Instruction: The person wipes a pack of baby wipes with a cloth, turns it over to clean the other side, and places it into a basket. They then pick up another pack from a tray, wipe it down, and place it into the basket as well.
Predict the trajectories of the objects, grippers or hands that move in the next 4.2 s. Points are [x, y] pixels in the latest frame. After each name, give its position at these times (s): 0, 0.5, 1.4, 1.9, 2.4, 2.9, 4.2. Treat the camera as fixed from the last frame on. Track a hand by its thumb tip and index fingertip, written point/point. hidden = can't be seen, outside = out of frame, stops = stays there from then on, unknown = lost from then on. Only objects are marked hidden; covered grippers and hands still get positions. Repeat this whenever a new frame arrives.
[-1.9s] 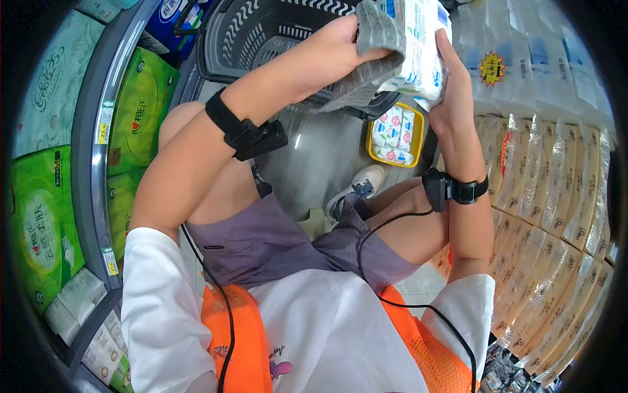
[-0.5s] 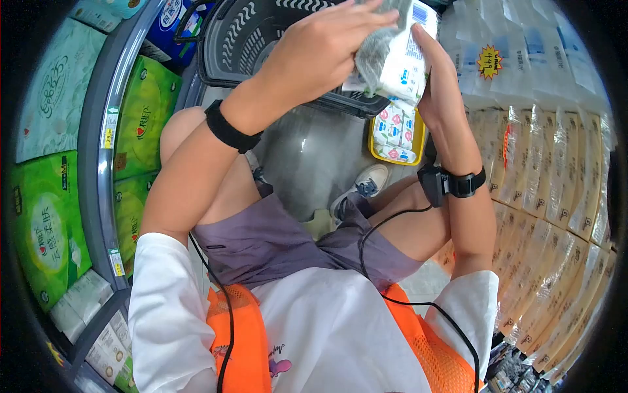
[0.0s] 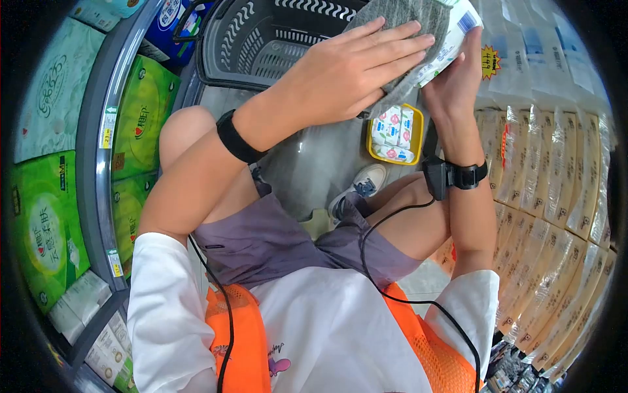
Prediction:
gray striped cloth: [404, 44] [387, 66] [339, 72] [365, 75] [353, 74] [336, 63] [363, 44]
white baby wipes pack: [446, 39] [417, 27] [371, 76] [400, 27] [380, 21] [367, 66] [382, 60]
left hand: [379, 79]/[425, 54] [387, 65]/outside [350, 7]/outside [386, 50]/[386, 0] [379, 31]/outside outside [387, 55]/outside
right hand: [475, 28]/[439, 7] [444, 32]/[385, 17] [362, 87]/[354, 38] [383, 65]/[398, 18] [356, 72]/[379, 12] [351, 89]/[371, 23] [403, 31]/[374, 28]

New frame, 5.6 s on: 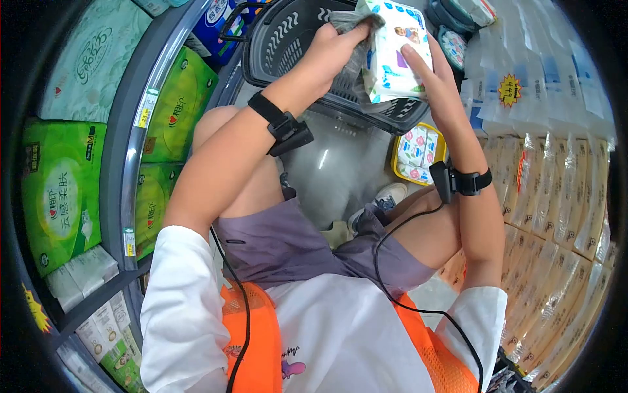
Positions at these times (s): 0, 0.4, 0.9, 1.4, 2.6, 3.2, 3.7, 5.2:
gray striped cloth: [355, 41] [358, 31] [339, 43] [341, 46] [400, 74] [413, 86] [406, 112] hidden
white baby wipes pack: [397, 51] [397, 29] [378, 18] [377, 25] [431, 57] [448, 79] [447, 74] [304, 64]
left hand: [370, 26]/[375, 24] [366, 22]/[372, 23] [344, 31]/[343, 24] [340, 33]/[336, 25] [412, 37]/[403, 40] [426, 37]/[425, 45] [438, 91]/[430, 88] [408, 253]/[428, 259]
right hand: [408, 48]/[409, 31] [400, 22]/[415, 8] [366, 18]/outside [372, 24]/[396, 7] [442, 65]/[466, 47] [469, 88]/[484, 71] [464, 80]/[479, 67] [412, 99]/[404, 83]

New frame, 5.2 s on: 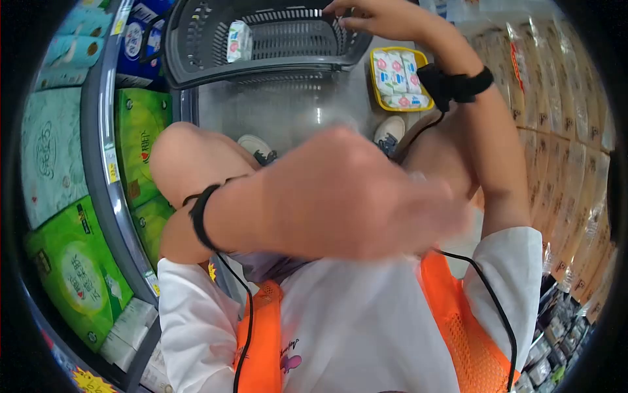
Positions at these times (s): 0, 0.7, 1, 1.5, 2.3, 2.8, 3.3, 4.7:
gray striped cloth: hidden hidden [402, 226] [377, 191] [387, 125] [391, 68] [313, 1] [294, 8]
white baby wipes pack: [411, 73] [411, 73] [411, 73] [411, 73] [421, 63] [452, 39] outside [404, 14]
left hand: [395, 214]/[424, 214] [422, 215]/[442, 213] [390, 218]/[405, 216] [367, 183]/[382, 188] [341, 129]/[345, 131] [382, 21]/[385, 10] outside outside
right hand: [349, 21]/[334, 9] [424, 44]/[417, 36] [425, 80]/[429, 73] [405, 86]/[412, 80] [413, 76]/[424, 81] [458, 45]/[451, 45] [504, 22]/outside [409, 36]/[394, 19]

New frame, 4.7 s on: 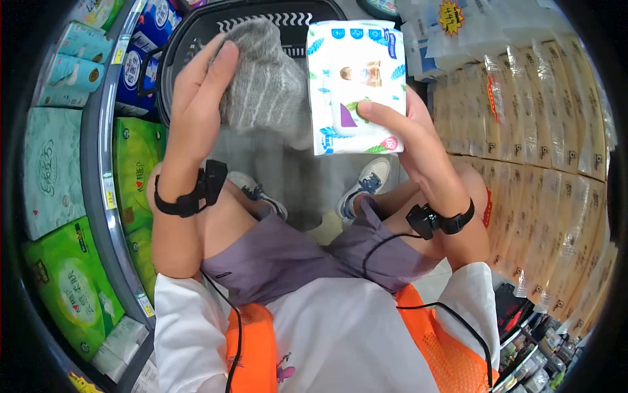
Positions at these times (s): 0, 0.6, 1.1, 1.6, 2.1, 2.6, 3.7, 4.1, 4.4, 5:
gray striped cloth: [263, 84] [316, 109] [283, 89] [274, 101] [274, 102] [263, 96] [263, 91] [267, 95] [269, 80] [313, 98]
white baby wipes pack: [356, 88] [363, 110] [329, 89] [322, 106] [312, 118] [312, 132] [308, 141] [302, 150] [309, 117] [358, 56]
left hand: [231, 45]/[250, 36] [326, 137]/[327, 65] [258, 60]/[275, 48] [262, 73]/[282, 72] [263, 81]/[264, 78] [267, 86]/[272, 60] [263, 93]/[270, 66] [269, 86]/[264, 70] [250, 67]/[256, 62] [304, 107]/[315, 104]
right hand: [363, 106]/[357, 82] [342, 126]/[335, 83] [321, 126]/[327, 65] [323, 150]/[325, 80] [320, 159]/[321, 89] [323, 167]/[315, 104] [319, 171]/[315, 107] [318, 177]/[309, 110] [320, 142]/[322, 82] [359, 75]/[365, 49]

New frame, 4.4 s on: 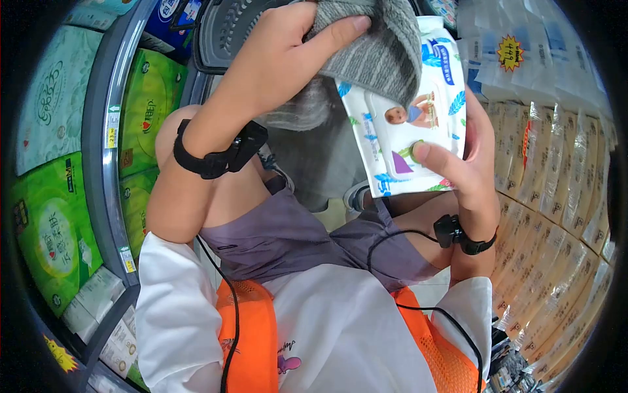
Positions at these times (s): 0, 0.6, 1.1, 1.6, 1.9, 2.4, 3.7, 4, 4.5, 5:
gray striped cloth: [368, 54] [409, 93] [391, 82] [357, 70] [366, 78] [380, 80] [337, 98] [376, 76] [355, 71] [361, 141]
white baby wipes pack: [407, 113] [465, 73] [451, 80] [417, 75] [415, 91] [401, 72] [409, 96] [447, 75] [399, 90] [429, 35]
left hand: [357, 32]/[356, 29] [404, 100]/[402, 98] [415, 104]/[417, 74] [374, 27]/[390, 35] [371, 35]/[406, 39] [394, 90]/[403, 62] [378, 62]/[385, 46] [412, 134]/[416, 80] [400, 91]/[401, 58] [383, 152]/[391, 113]
right hand: [416, 146]/[425, 81] [469, 95]/[467, 67] [449, 107]/[457, 74] [383, 149]/[417, 69] [375, 152]/[424, 62] [394, 127]/[445, 53] [428, 91]/[413, 79] [470, 78]/[440, 64] [408, 103]/[415, 74] [448, 38]/[435, 33]

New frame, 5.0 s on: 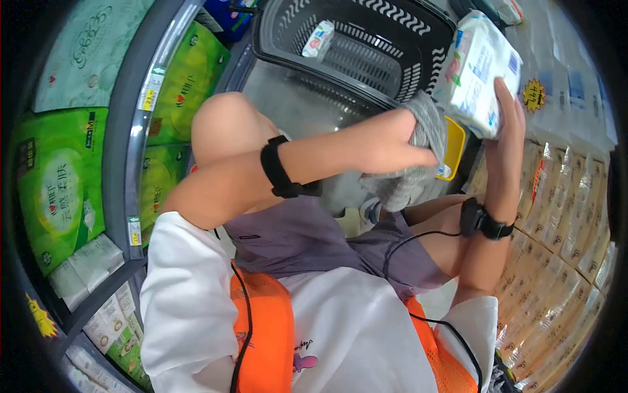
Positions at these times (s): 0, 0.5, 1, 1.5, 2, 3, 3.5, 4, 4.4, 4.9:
gray striped cloth: [417, 152] [378, 174] [398, 181] [487, 155] [458, 149] [462, 161] [462, 167] [479, 148] [500, 108] [453, 54]
white baby wipes pack: [478, 74] [370, 54] [333, 48] [333, 48] [333, 48] [333, 48] [333, 48] [333, 48] [333, 48] hidden
white baby wipes pack: hidden hidden hidden hidden [435, 134] [440, 132] [437, 132] [474, 122] [510, 113] [531, 88]
left hand: [435, 165]/[444, 133] [374, 195]/[382, 179] [394, 200]/[408, 183] [465, 136]/[478, 110] [450, 159]/[458, 119] [469, 187]/[473, 166] [468, 192]/[471, 173] [486, 120]/[489, 136] [448, 30]/[511, 54] [422, 9]/[454, 18]
right hand: [497, 81]/[484, 73] [368, 51]/[374, 48] [379, 40]/[370, 35] [464, 109]/[466, 106] [436, 143]/[442, 137] [433, 142]/[445, 133] [431, 143]/[441, 134] [445, 139]/[456, 131] [500, 124]/[503, 118] [551, 121]/[527, 89]

